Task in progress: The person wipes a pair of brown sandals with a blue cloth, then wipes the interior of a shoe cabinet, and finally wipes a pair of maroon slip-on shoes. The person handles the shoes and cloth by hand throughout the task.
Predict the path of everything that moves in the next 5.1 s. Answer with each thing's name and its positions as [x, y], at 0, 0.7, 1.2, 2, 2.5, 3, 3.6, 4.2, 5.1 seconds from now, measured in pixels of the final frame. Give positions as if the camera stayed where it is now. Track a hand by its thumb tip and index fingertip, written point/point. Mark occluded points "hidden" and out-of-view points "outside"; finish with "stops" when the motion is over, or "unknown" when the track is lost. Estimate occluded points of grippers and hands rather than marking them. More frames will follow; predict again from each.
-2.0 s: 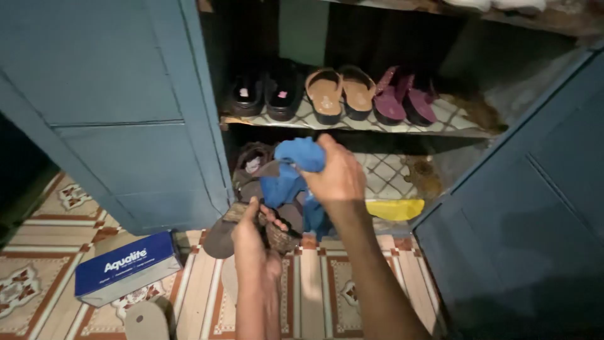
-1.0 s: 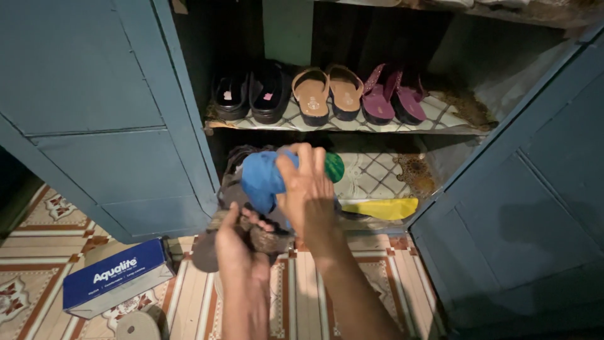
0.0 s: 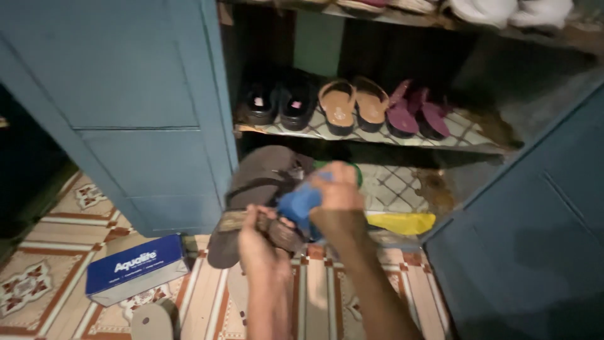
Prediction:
pair of brown sandals: [262, 203] [266, 213] [253, 218] [249, 223] [235, 183] [207, 186] [218, 197] [241, 221] [255, 249]
blue cloth: [302, 203] [294, 187] [281, 195] [291, 205] [255, 205] [257, 214] [305, 289] [298, 221] [302, 209]
left hand: [249, 207]/[262, 212] [282, 199]/[298, 218] [274, 204]/[288, 220] [270, 205]/[290, 212] [205, 214]/[219, 201] [197, 218]/[195, 199] [188, 195]/[210, 200] [276, 248]/[276, 249] [295, 267]/[293, 278]
right hand: [319, 205]/[307, 188] [313, 196]/[305, 170] [302, 193]/[288, 171] [295, 199]/[281, 187] [286, 216]/[281, 192] [263, 231]/[261, 209] [284, 269]/[273, 249] [305, 211]/[297, 186] [319, 192]/[306, 169]

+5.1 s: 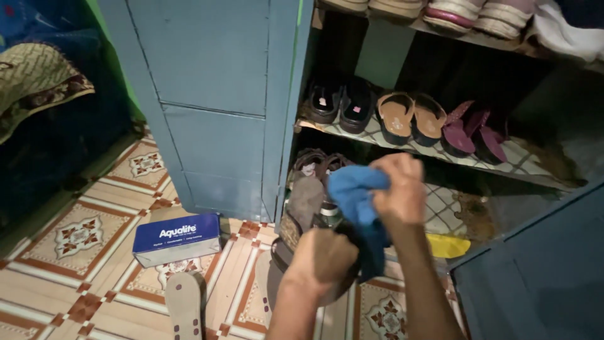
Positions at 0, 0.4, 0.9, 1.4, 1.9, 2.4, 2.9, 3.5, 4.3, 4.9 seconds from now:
pair of brown sandals: [307, 236] [302, 240] [308, 236] [306, 272] [298, 263] [297, 252] [295, 253] [295, 252] [287, 248] [285, 240]
blue cloth: [361, 206] [339, 219] [349, 182] [310, 234] [314, 210] [303, 199] [298, 199] [294, 206] [298, 193] [337, 208]
left hand: [341, 260]/[338, 270] [342, 267]/[338, 277] [350, 265]/[346, 274] [352, 278]/[349, 284] [349, 271]/[349, 279] [344, 258]/[342, 269] [338, 262]/[337, 272] [339, 256]/[337, 268] [332, 259]/[329, 271] [329, 276]/[321, 272]
right hand: [379, 193]/[372, 170] [343, 211]/[320, 202] [364, 176]/[364, 145] [321, 238]/[310, 202] [325, 208]/[323, 181] [321, 202]/[321, 175] [318, 199]/[319, 169] [313, 206]/[300, 180] [314, 193]/[312, 168] [346, 212]/[340, 178]

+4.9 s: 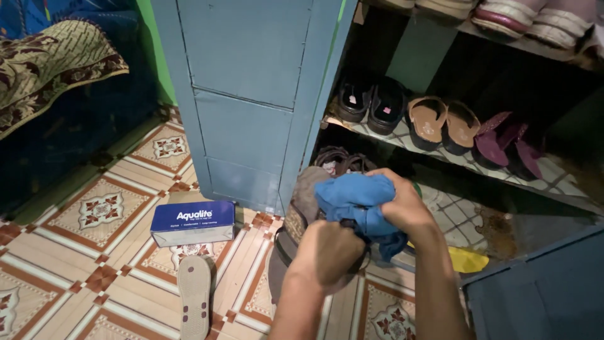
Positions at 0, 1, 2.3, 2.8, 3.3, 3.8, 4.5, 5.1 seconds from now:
pair of brown sandals: [307, 231] [309, 215] [318, 177] [322, 177] [308, 163] [313, 170] [329, 184] [332, 187]
blue cloth: [361, 206] [347, 204] [314, 164] [392, 171] [336, 150] [358, 189] [379, 177] [399, 201]
left hand: [348, 272]/[340, 267] [335, 232]/[333, 236] [264, 188]/[310, 173] [283, 182]/[306, 166] [297, 185]/[294, 174] [295, 183]/[298, 178] [314, 183]/[326, 187] [321, 181]/[334, 194]
right hand: [370, 210]/[367, 176] [354, 197]/[340, 175] [315, 200]/[322, 175] [439, 171]/[441, 155] [338, 171]/[358, 148] [390, 179]/[393, 179] [367, 192]/[382, 158] [407, 170]/[418, 160]

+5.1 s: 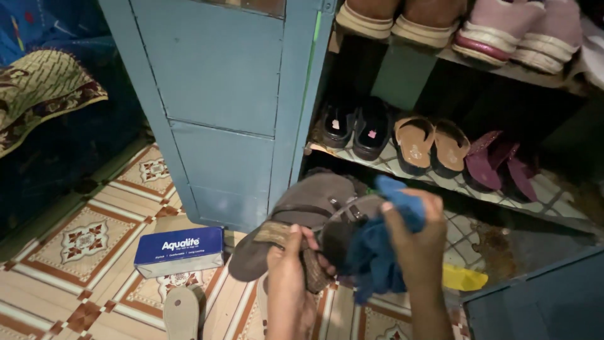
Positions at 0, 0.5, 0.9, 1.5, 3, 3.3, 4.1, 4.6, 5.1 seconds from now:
pair of brown sandals: [307, 231] [298, 242] [293, 240] [285, 241] [259, 200] [264, 199] [292, 220] [299, 227] [300, 230]
blue cloth: [379, 241] [359, 229] [350, 218] [347, 231] [298, 269] [342, 258] [350, 237] [353, 232] [361, 244]
left hand: [294, 226]/[309, 239] [321, 239]/[329, 256] [331, 251]/[325, 259] [311, 222]/[328, 225] [223, 228]/[235, 212] [237, 219]/[242, 210] [273, 223]/[277, 221] [303, 229]/[304, 228] [305, 232]/[305, 232]
right hand: [386, 207]/[398, 194] [360, 229]/[364, 201] [339, 216]/[350, 184] [339, 218]/[344, 199] [306, 238]/[307, 227] [341, 229]/[345, 216] [358, 219]/[363, 201] [357, 238]/[354, 206] [360, 236]/[359, 209]

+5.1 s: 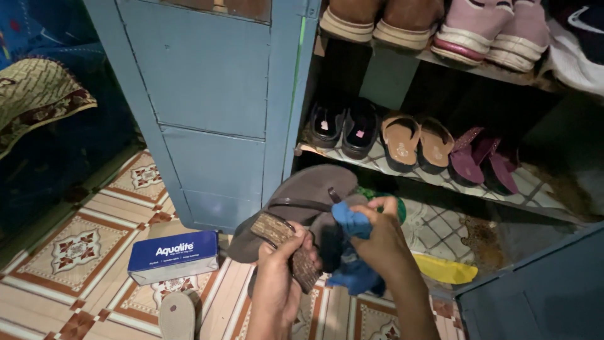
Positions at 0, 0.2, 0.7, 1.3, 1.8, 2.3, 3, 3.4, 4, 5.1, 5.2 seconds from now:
pair of brown sandals: [294, 231] [300, 228] [306, 230] [295, 240] [299, 223] [276, 226] [260, 221] [262, 201] [252, 198] [271, 193] [263, 197]
blue cloth: [355, 246] [366, 238] [390, 216] [362, 221] [369, 218] [353, 226] [326, 217] [291, 200] [289, 204] [281, 209] [278, 211]
left hand: [299, 233]/[299, 234] [305, 233]/[305, 233] [294, 220]/[311, 235] [310, 226]/[322, 246] [349, 246]/[338, 263] [296, 214]/[318, 228] [221, 220]/[279, 190] [215, 219]/[265, 190] [213, 209]/[250, 174] [245, 215]/[278, 198] [244, 213]/[276, 200]
right hand: [354, 238]/[352, 211] [359, 212]/[378, 199] [400, 194]/[419, 192] [368, 213]/[370, 191] [369, 197]/[375, 179] [356, 208]/[359, 192] [331, 218]/[326, 195] [266, 228]/[263, 196] [290, 213]/[282, 182] [272, 238]/[277, 186] [279, 233]/[286, 178]

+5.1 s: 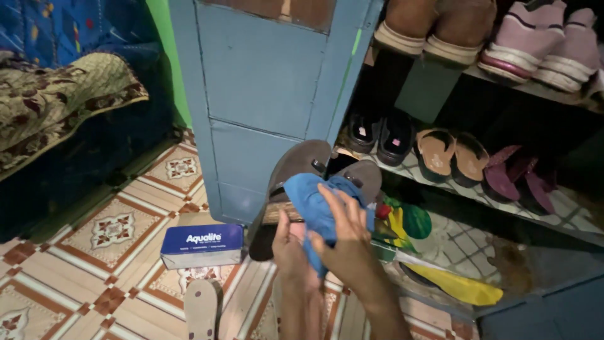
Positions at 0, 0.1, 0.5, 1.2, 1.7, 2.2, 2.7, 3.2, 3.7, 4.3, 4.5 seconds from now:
pair of brown sandals: [310, 194] [303, 196] [320, 190] [304, 193] [303, 194] [308, 191] [306, 191] [307, 190] [320, 197] [323, 206] [323, 199]
blue cloth: [321, 208] [321, 209] [473, 150] [502, 131] [375, 178] [321, 221] [337, 224] [525, 182] [578, 149] [411, 175] [513, 172]
left hand: [284, 212]/[316, 198] [284, 209]/[315, 200] [277, 199]/[295, 180] [269, 206]/[279, 185] [271, 210]/[281, 188] [275, 207]/[285, 187] [269, 210]/[281, 192] [271, 210]/[283, 190] [279, 209]/[297, 195] [277, 214]/[307, 206] [280, 209]/[300, 196]
right hand: [311, 234]/[320, 186] [319, 230]/[331, 178] [473, 166]/[523, 151] [495, 150]/[567, 137] [389, 183]/[410, 150] [336, 238]/[323, 210] [343, 230]/[349, 203] [476, 192]/[561, 197] [541, 191]/outside [418, 203]/[433, 172] [501, 215]/[584, 208]

